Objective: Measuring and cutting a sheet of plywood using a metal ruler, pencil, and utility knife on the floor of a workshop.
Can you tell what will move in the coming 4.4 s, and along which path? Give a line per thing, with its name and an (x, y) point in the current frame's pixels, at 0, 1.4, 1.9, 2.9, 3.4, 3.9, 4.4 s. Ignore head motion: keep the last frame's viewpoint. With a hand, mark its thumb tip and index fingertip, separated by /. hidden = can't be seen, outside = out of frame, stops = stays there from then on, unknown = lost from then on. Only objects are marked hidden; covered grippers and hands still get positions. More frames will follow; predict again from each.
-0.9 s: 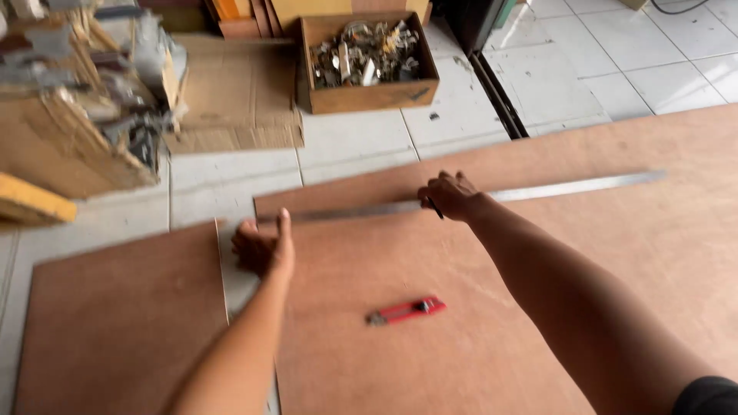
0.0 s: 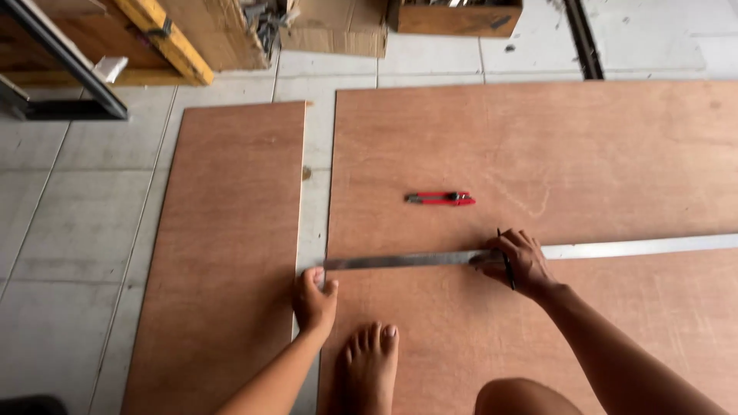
long metal ruler: (549, 251) (560, 268) (561, 267) (560, 267) (561, 268) (566, 272) (577, 278)
black pencil: (506, 261) (520, 276) (524, 256) (518, 253) (518, 256) (501, 276) (493, 282)
left hand: (333, 281)/(320, 273) (362, 266)/(324, 268) (365, 265)/(325, 269) (365, 264)/(324, 268) (365, 264)/(324, 267) (359, 268)/(324, 269) (304, 300)/(302, 274)
right hand: (486, 270)/(488, 248) (493, 273)/(499, 257) (494, 245)/(490, 252) (490, 244)/(488, 254) (488, 245)/(487, 255) (479, 258)/(472, 251) (473, 286)/(475, 263)

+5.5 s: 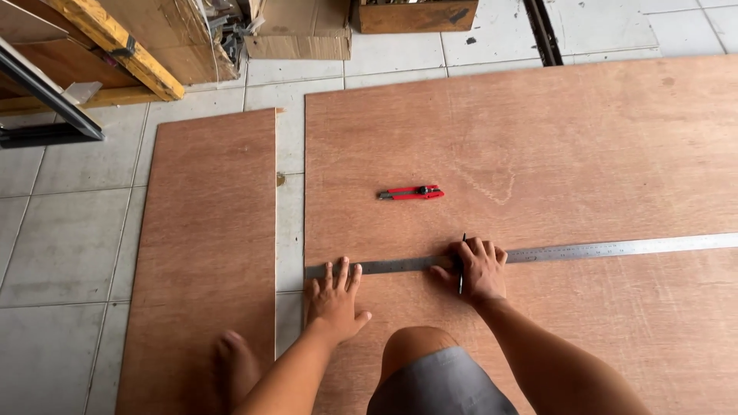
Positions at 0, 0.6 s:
left hand: (371, 312)/(358, 266) (363, 281)/(349, 247)

